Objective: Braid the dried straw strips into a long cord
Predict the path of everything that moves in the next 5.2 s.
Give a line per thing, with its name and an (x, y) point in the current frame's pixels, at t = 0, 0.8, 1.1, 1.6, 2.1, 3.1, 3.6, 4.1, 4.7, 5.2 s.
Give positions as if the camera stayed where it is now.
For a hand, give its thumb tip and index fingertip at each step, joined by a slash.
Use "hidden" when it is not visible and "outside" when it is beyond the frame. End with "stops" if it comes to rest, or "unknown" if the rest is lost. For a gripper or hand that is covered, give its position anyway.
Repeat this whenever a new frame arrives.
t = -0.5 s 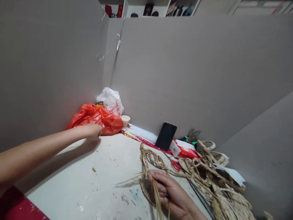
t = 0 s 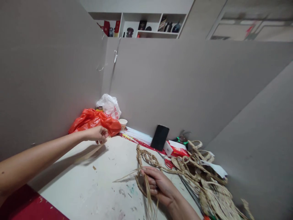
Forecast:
wide dried straw strip: (92, 153) (131, 193) (133, 203) (134, 198) (134, 202) hidden hidden hidden hidden hidden
long dried straw strip: hidden hidden hidden (119, 154) (70, 130) (74, 138) stops
left hand: (106, 142)/(106, 141) (142, 167)/(137, 165) (142, 171)/(137, 169) (130, 131)/(122, 132) (115, 142)/(112, 141) (134, 169)/(134, 172) (135, 163)/(135, 162) (138, 178)/(136, 174) (137, 171)/(135, 169) (133, 168)/(134, 169)
right hand: (142, 169)/(144, 175) (140, 164)/(140, 173) (138, 165)/(139, 174) (137, 168)/(142, 176) (136, 166)/(140, 176) (143, 165)/(143, 174) (142, 165)/(141, 173) (138, 165)/(139, 177) (137, 166)/(140, 180) (138, 169)/(142, 181)

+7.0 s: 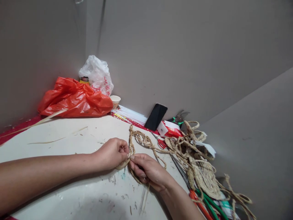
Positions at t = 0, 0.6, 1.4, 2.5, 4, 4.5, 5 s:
left hand: (125, 157)/(128, 158) (128, 160)/(129, 163) (126, 158)/(129, 160) (133, 158)/(130, 157) (136, 158)/(136, 157) (135, 157)/(131, 162) (135, 158)/(129, 161)
right hand: (130, 155)/(133, 168) (130, 154)/(132, 168) (131, 154)/(136, 168) (133, 153)/(138, 166) (133, 153)/(136, 165) (132, 156)/(135, 167) (134, 160)/(133, 169)

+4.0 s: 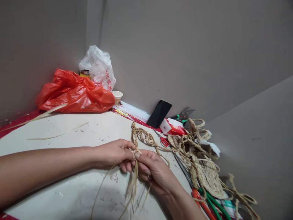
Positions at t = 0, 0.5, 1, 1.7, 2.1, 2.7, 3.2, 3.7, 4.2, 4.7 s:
left hand: (139, 157)/(139, 155) (137, 155)/(133, 160) (137, 156)/(131, 160) (133, 157)/(131, 162) (137, 158)/(133, 160) (137, 156)/(132, 157) (130, 161)/(131, 167) (134, 170)/(137, 164) (133, 156)/(133, 164) (133, 158)/(129, 164)
right hand: (135, 151)/(138, 164) (135, 154)/(137, 165) (135, 158)/(135, 167) (133, 160)/(133, 175) (126, 182)/(126, 190) (134, 150)/(134, 163) (130, 152)/(132, 166) (130, 154)/(135, 167) (133, 154)/(134, 165) (134, 159)/(137, 171)

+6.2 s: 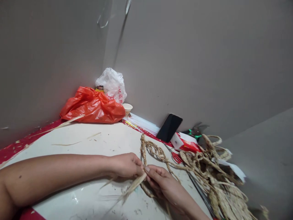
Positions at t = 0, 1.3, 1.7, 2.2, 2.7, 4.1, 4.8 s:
left hand: (145, 175)/(143, 179) (114, 145)/(114, 145) (140, 173)/(140, 171) (140, 171)/(142, 169) (143, 169)/(140, 175) (142, 174)/(142, 166) (141, 183)/(142, 174)
right hand: (145, 166)/(150, 180) (144, 166)/(152, 180) (146, 164)/(151, 178) (145, 165)/(152, 179) (145, 165)/(151, 179) (144, 170)/(153, 179) (141, 174)/(151, 184)

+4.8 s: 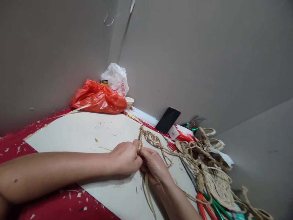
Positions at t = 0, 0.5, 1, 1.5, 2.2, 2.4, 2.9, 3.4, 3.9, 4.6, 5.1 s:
left hand: (137, 157)/(138, 152) (135, 145)/(138, 141) (137, 149)/(139, 155) (139, 151)/(135, 156) (136, 152)/(135, 157) (136, 152)/(134, 157) (137, 153)/(132, 154) (140, 149)/(132, 150) (140, 149)/(134, 153) (134, 155)/(135, 160) (135, 143)/(135, 147)
right hand: (137, 150)/(144, 158) (139, 147)/(143, 156) (138, 149)/(143, 159) (138, 155)/(141, 161) (141, 154)/(141, 163) (139, 154)/(139, 164) (133, 159)/(131, 164) (142, 141)/(139, 148) (137, 145)/(140, 156) (135, 148)/(139, 158) (136, 150)/(134, 153)

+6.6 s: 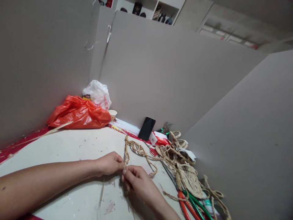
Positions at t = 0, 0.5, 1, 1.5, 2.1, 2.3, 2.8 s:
left hand: (126, 169)/(123, 173) (130, 167)/(125, 170) (130, 170)/(125, 173) (124, 165)/(123, 171) (128, 174)/(128, 179) (125, 161)/(127, 164) (126, 169)/(126, 178)
right hand: (124, 169)/(124, 181) (119, 200)/(125, 214) (125, 164)/(126, 176) (128, 162)/(132, 173) (127, 165)/(130, 173) (127, 165)/(129, 173) (124, 170)/(125, 179)

